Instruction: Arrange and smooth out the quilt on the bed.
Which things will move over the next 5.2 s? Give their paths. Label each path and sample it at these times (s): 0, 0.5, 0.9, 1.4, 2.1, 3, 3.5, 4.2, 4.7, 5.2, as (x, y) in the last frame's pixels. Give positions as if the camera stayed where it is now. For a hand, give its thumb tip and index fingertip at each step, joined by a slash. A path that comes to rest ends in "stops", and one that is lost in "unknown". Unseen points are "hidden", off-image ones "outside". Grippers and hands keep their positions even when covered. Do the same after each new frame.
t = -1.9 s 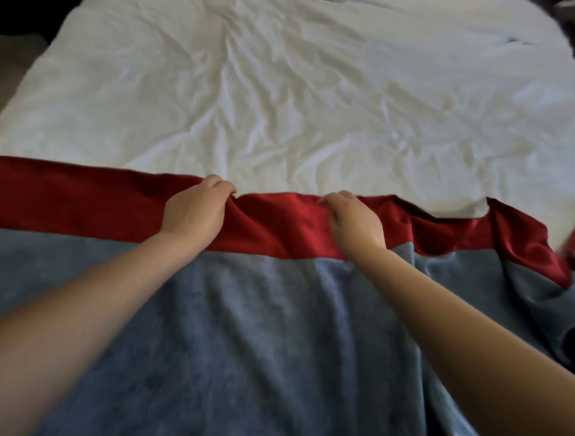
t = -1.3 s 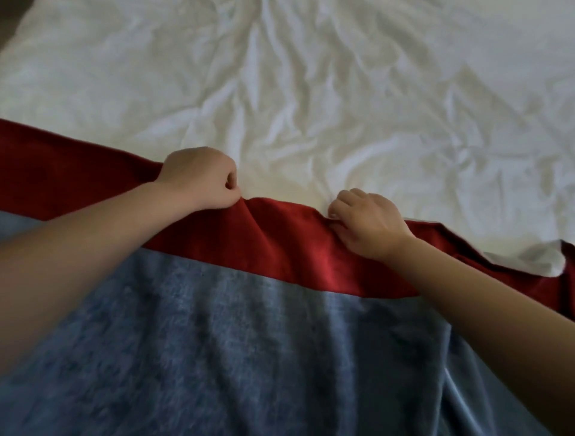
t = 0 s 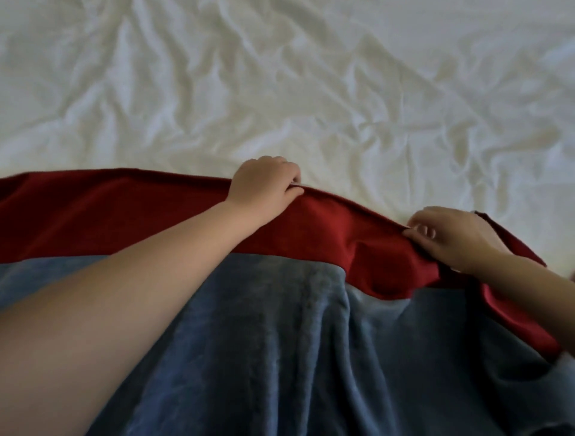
gray-blue bed runner with red border: (287, 342) (298, 337) (307, 339) (387, 338) (407, 325) (501, 419) outside outside outside outside
left hand: (305, 186)/(296, 179) (356, 172)/(353, 170) (362, 187)/(366, 177) (458, 199)/(459, 196) (534, 251)/(527, 247) outside outside outside outside outside
right hand: (405, 230)/(408, 231) (414, 176)/(414, 177) (467, 210)/(459, 208) (521, 220)/(515, 212) outside outside outside outside outside outside

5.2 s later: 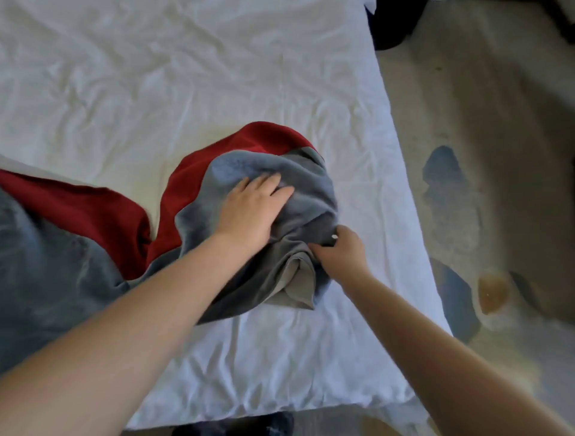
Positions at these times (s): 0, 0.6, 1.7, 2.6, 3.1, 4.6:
gray-blue bed runner with red border: (90, 274) (191, 243) (303, 244) (318, 239) (342, 223) (373, 257)
left hand: (270, 219)/(286, 185) (382, 228)/(385, 229) (297, 155)/(309, 148) (363, 193)/(387, 190) (394, 112)/(396, 116) (452, 177)/(466, 174)
right hand: (307, 245)/(320, 243) (461, 292)/(466, 293) (376, 200)/(391, 194) (393, 215)/(394, 206) (444, 163)/(436, 139) (532, 252)/(517, 246)

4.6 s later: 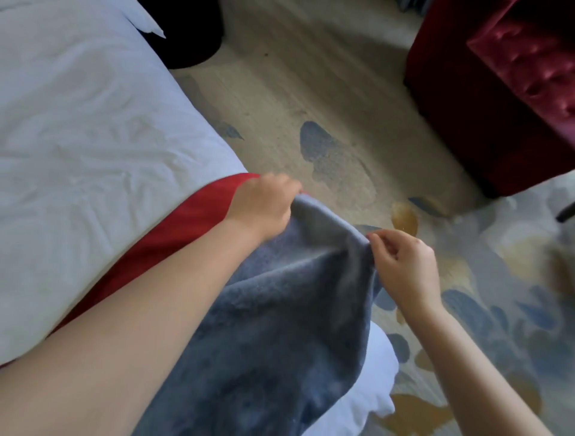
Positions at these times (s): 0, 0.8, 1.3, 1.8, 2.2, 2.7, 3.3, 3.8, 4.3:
gray-blue bed runner with red border: (252, 328) (235, 382) (173, 414) outside (220, 418) (279, 409) (226, 389) (150, 408) (91, 433)
left hand: (283, 199)/(295, 186) (280, 280)/(291, 274) outside/(318, 420) (322, 393)/(326, 398) (329, 414)/(343, 420) (372, 387)/(370, 391) (372, 398)/(369, 394) (308, 393)/(302, 392) (82, 322)/(81, 309)
right hand: (376, 237)/(364, 237) (394, 334)/(385, 328) (390, 373)/(386, 335) (427, 293)/(412, 282) (438, 338)/(427, 328) (457, 312)/(446, 307) (409, 360)/(400, 344) (382, 330)/(371, 323) (189, 246)/(172, 226)

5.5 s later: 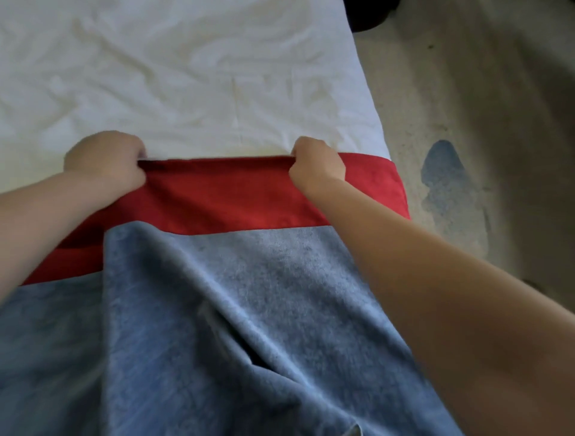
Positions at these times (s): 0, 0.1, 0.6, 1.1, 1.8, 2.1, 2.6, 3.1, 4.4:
gray-blue bed runner with red border: (198, 315) (199, 312) (200, 313) (135, 393) (50, 414) (47, 407) (60, 409) (87, 396) (96, 361)
left hand: (133, 172)/(142, 158) (171, 163)/(174, 151) (167, 159)/(173, 156) (186, 304)/(181, 302) outside outside outside outside (48, 257)/(52, 240)
right hand: (307, 162)/(296, 155) (324, 164)/(314, 154) (341, 165)/(330, 143) (264, 325)/(253, 315) outside outside outside outside (100, 219)/(99, 210)

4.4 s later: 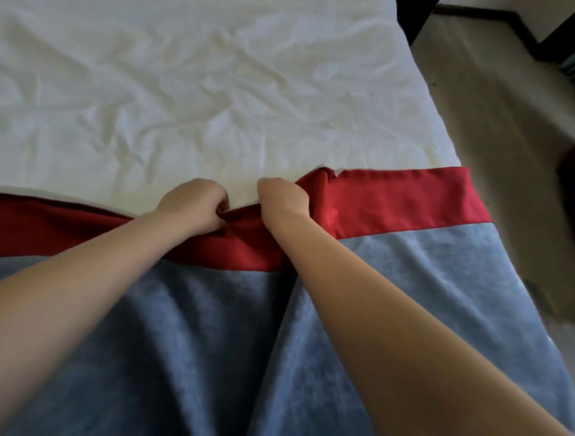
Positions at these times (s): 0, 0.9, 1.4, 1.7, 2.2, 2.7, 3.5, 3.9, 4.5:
gray-blue bed runner with red border: (216, 333) (186, 318) (143, 315) (143, 315) (83, 332) (67, 361) outside (34, 356) (1, 329)
left hand: (224, 225)/(224, 211) (156, 165)/(145, 159) outside outside outside outside outside outside outside
right hand: (275, 194)/(264, 188) (223, 181)/(212, 165) outside/(59, 424) outside outside outside outside (64, 227)/(70, 216) (5, 172)/(8, 166)

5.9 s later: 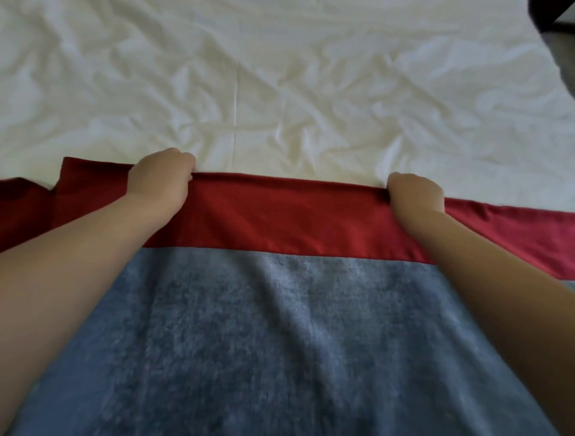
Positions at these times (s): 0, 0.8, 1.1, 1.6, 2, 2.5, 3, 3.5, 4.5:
gray-blue bed runner with red border: (252, 324) (164, 312) (164, 312) (164, 312) (128, 319) (126, 327) (89, 337) (41, 373) (168, 352)
left hand: (179, 171)/(182, 170) outside outside outside outside outside outside outside outside
right hand: (405, 192)/(398, 187) outside outside outside outside outside outside outside (27, 221)/(24, 215)

